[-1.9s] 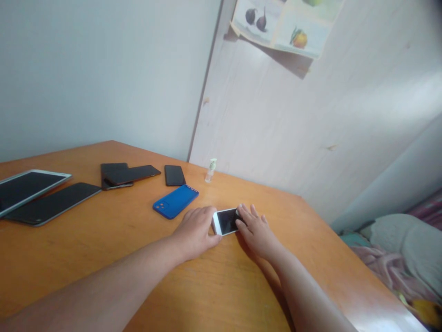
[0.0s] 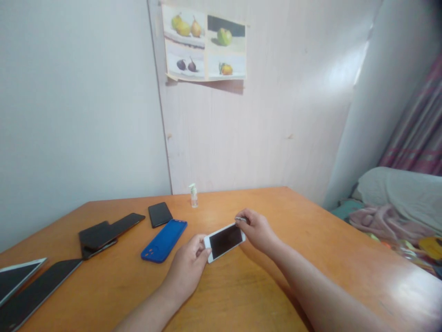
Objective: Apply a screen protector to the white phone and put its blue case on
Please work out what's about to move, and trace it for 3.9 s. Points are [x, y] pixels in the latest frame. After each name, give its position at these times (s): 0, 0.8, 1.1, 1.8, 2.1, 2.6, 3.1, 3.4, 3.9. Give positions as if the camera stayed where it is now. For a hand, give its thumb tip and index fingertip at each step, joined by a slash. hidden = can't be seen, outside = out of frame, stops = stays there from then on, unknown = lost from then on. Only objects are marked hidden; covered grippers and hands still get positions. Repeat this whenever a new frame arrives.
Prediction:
white smartphone: [225, 241] [222, 238] [224, 236] [223, 238] [220, 241] [231, 231] [222, 238] [234, 229] [222, 240]
left hand: [209, 249]/[213, 243] [212, 248]/[213, 251] [211, 248]/[213, 250] [213, 250]/[214, 252] [213, 250]/[215, 250] stops
right hand: [239, 221]/[237, 223] [231, 226]/[227, 231] [236, 221]/[234, 229] [233, 224]/[229, 230] [226, 232]/[222, 238] [219, 245]/[214, 253] [223, 240]/[222, 247] [220, 246]/[219, 252] [227, 234]/[226, 242]

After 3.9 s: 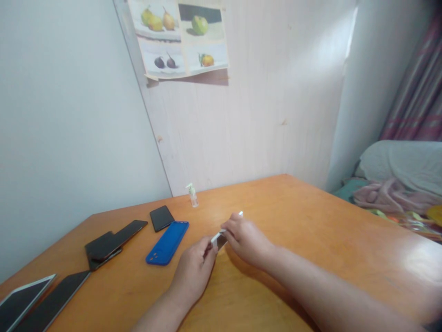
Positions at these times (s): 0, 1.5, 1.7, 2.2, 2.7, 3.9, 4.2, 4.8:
right hand: [227, 229]/[227, 237] [242, 208]/[241, 213] [241, 211]/[240, 217] [234, 216]/[232, 221] [232, 219]/[231, 224] [224, 229]/[224, 235] [233, 218]/[233, 224] [240, 211]/[240, 216]

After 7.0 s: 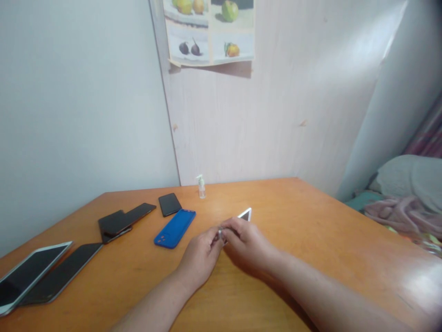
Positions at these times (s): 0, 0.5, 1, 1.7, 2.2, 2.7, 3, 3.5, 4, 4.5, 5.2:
white smartphone: [242, 218] [243, 218] [233, 227] [244, 218] [231, 229] [235, 226] [243, 219] [233, 227] [235, 227] [231, 230] [231, 230]
right hand: [226, 230]/[220, 233] [223, 233]/[217, 236] [242, 212]/[238, 216] [223, 232]/[218, 238] [234, 220]/[229, 222] [251, 205]/[247, 210] [222, 234]/[216, 238] [243, 211]/[239, 215] [250, 207]/[246, 211] [233, 222]/[228, 224] [234, 220]/[230, 223]

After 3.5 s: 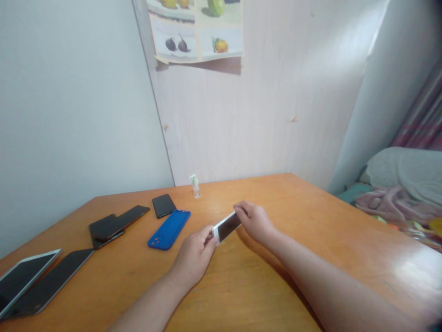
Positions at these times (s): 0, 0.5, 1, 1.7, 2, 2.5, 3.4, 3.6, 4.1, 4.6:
right hand: [237, 209]/[233, 213] [243, 204]/[240, 209] [226, 220]/[222, 223] [228, 218]/[224, 221] [237, 209]/[233, 214] [240, 204]/[239, 212] [247, 213]/[248, 219] [246, 216]/[249, 221] [245, 213]/[247, 217] [245, 212]/[247, 216]

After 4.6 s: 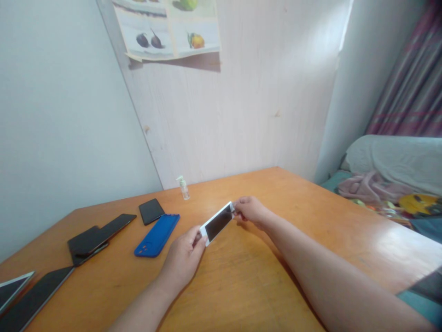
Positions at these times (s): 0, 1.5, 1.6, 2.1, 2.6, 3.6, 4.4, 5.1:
white smartphone: [218, 223] [215, 227] [217, 224] [215, 227] [215, 230] [202, 219] [216, 218] [212, 223]
small crumpled cleaning wipe: [234, 207] hidden hidden hidden [213, 223] [236, 206] [236, 217] [235, 220]
left hand: [206, 238]/[209, 235] [207, 238]/[209, 238] [207, 238]/[210, 237] [206, 239]/[209, 242] [207, 240]/[211, 241] [190, 228]/[192, 229] [189, 238]/[189, 225] [200, 235]/[201, 237]
right hand: [234, 209]/[236, 213] [221, 213]/[216, 216] [227, 207]/[222, 209] [222, 214]/[216, 215] [217, 218]/[212, 218] [236, 204]/[234, 203] [232, 207]/[235, 217] [228, 207]/[235, 220]

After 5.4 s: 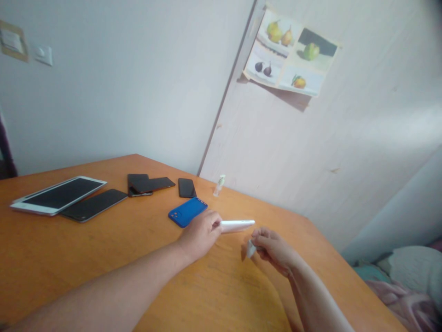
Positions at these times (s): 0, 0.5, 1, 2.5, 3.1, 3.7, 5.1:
white smartphone: [235, 225] [235, 228] [235, 228] [237, 234] [247, 229] [238, 234] [239, 234]
small crumpled cleaning wipe: [251, 248] [246, 247] [247, 244] [249, 227] [230, 233] [249, 227] [253, 226]
left hand: [221, 228]/[219, 231] [223, 230]/[220, 231] [223, 232]/[221, 232] [227, 237]/[225, 239] [230, 235]/[225, 240] [229, 237]/[226, 239] [229, 238]/[226, 240]
right hand: [252, 241]/[254, 240] [246, 243]/[246, 240] [248, 244]/[247, 251] [250, 228]/[245, 227] [233, 235]/[226, 233] [248, 228]/[243, 228] [253, 228]/[249, 228]

